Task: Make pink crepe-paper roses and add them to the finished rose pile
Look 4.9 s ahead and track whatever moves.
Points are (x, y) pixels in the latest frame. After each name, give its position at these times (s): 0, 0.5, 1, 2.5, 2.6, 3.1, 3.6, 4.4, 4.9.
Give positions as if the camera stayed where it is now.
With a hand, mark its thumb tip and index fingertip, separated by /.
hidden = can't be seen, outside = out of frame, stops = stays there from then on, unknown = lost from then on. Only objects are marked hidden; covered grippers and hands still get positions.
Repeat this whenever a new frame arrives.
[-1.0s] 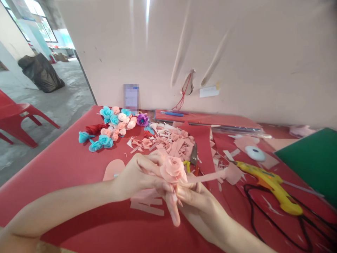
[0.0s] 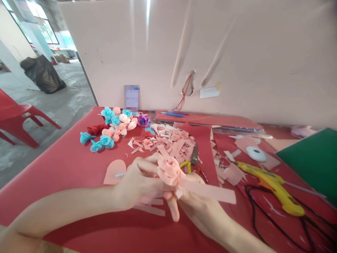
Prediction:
pink crepe-paper rose: (170, 171) (169, 165) (167, 159) (169, 169) (172, 165) (173, 162) (172, 162) (170, 164) (168, 167)
left hand: (178, 183)/(175, 191) (177, 178)/(176, 187) (172, 170)/(174, 177) (177, 179)/(178, 177) (177, 176)/(179, 175) (176, 172)/(172, 175) (174, 173)/(173, 169) (176, 175)/(175, 181) (178, 179)/(171, 175)
right hand: (172, 188)/(170, 211) (167, 183)/(165, 199) (165, 182)/(169, 179) (184, 183)/(175, 185) (186, 177)/(177, 180) (174, 175)/(176, 176) (172, 175)/(179, 185) (169, 176)/(169, 176) (171, 177)/(166, 182)

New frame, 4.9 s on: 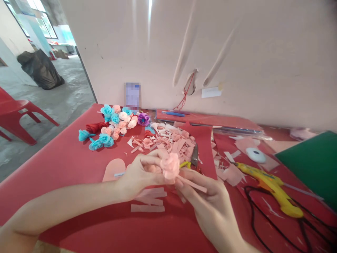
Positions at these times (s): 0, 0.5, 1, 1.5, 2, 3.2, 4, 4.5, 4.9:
pink crepe-paper rose: (171, 167) (175, 168) (168, 165) (169, 169) (173, 164) (176, 174) (181, 170) (179, 178) (178, 176)
left hand: (181, 180)/(174, 176) (180, 181)/(182, 186) (177, 179)/(175, 182) (177, 180)/(177, 178) (178, 177)/(179, 180) (180, 184)/(183, 195) (180, 181)/(179, 194) (181, 192)/(178, 190) (178, 189)/(179, 188)
right hand: (173, 178)/(168, 184) (174, 180)/(177, 196) (175, 181)/(168, 186) (169, 180)/(167, 192) (179, 180)/(174, 187) (171, 190)/(173, 206) (175, 186)/(173, 201) (175, 192)/(175, 214) (173, 187)/(172, 207)

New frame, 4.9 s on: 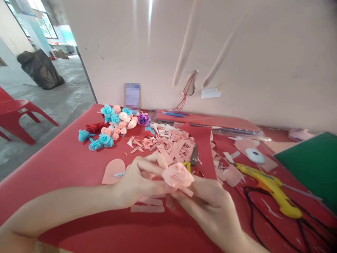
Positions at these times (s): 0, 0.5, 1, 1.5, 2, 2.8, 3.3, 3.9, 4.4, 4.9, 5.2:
pink crepe-paper rose: (178, 176) (179, 164) (180, 173) (177, 168) (178, 168) (178, 169) (175, 165) (172, 163) (174, 167) (172, 165) (172, 172)
left hand: (178, 190)/(179, 188) (177, 177)/(177, 185) (182, 184)/(184, 191) (177, 179)/(173, 191) (179, 180)/(180, 188) (182, 179)/(185, 183) (175, 176)/(180, 181) (177, 175)/(179, 173) (178, 181)/(176, 177) (177, 178)/(174, 172) (179, 186)/(177, 179)
right hand: (173, 188)/(172, 207) (176, 179)/(176, 206) (176, 187)/(181, 212) (175, 184)/(173, 209) (179, 176)/(178, 203) (178, 173)/(175, 200) (177, 173)/(178, 195) (181, 175)/(176, 181) (184, 179)/(178, 184) (176, 178)/(173, 186) (173, 185)/(173, 198)

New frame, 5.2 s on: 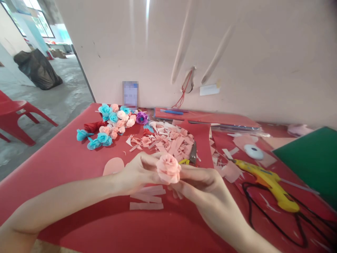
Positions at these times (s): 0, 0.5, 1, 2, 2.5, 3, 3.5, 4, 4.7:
pink crepe-paper rose: (168, 169) (171, 157) (169, 153) (166, 147) (168, 151) (168, 152) (171, 158) (172, 161) (181, 166)
yellow hot glue gun: (269, 180) (269, 180) (269, 180) (269, 180) (269, 179) (290, 174) (267, 171) (254, 172) (216, 149)
left hand: (176, 182)/(174, 176) (176, 170)/(177, 178) (171, 167)/(177, 175) (163, 156)/(162, 171) (166, 163)/(162, 177) (165, 165)/(156, 179) (173, 169)/(172, 177) (173, 166)/(171, 175) (181, 175)/(182, 184)
right hand: (169, 182)/(169, 194) (168, 175)/(174, 181) (166, 172)/(168, 176) (188, 152)/(177, 157) (265, 173)/(269, 176) (280, 176)/(280, 175) (237, 186)/(257, 186) (223, 184)/(242, 178) (184, 173)/(201, 162)

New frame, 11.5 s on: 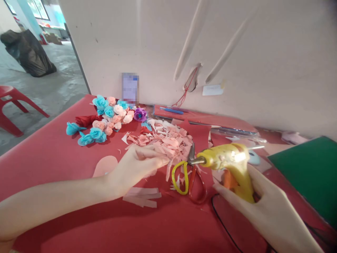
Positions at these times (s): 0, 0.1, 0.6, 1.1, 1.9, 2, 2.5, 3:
pink crepe-paper rose: (170, 147) (169, 145) (162, 135) (164, 137) (169, 147) (167, 147) (166, 156) (170, 162)
yellow hot glue gun: (232, 162) (228, 164) (237, 167) (244, 170) (292, 218) stops
left hand: (165, 161)/(166, 179) (164, 158)/(165, 175) (153, 137)/(150, 149) (158, 147)/(150, 167) (165, 165)/(164, 188) (165, 165)/(165, 186) (167, 168)/(172, 185) (175, 178)/(180, 191)

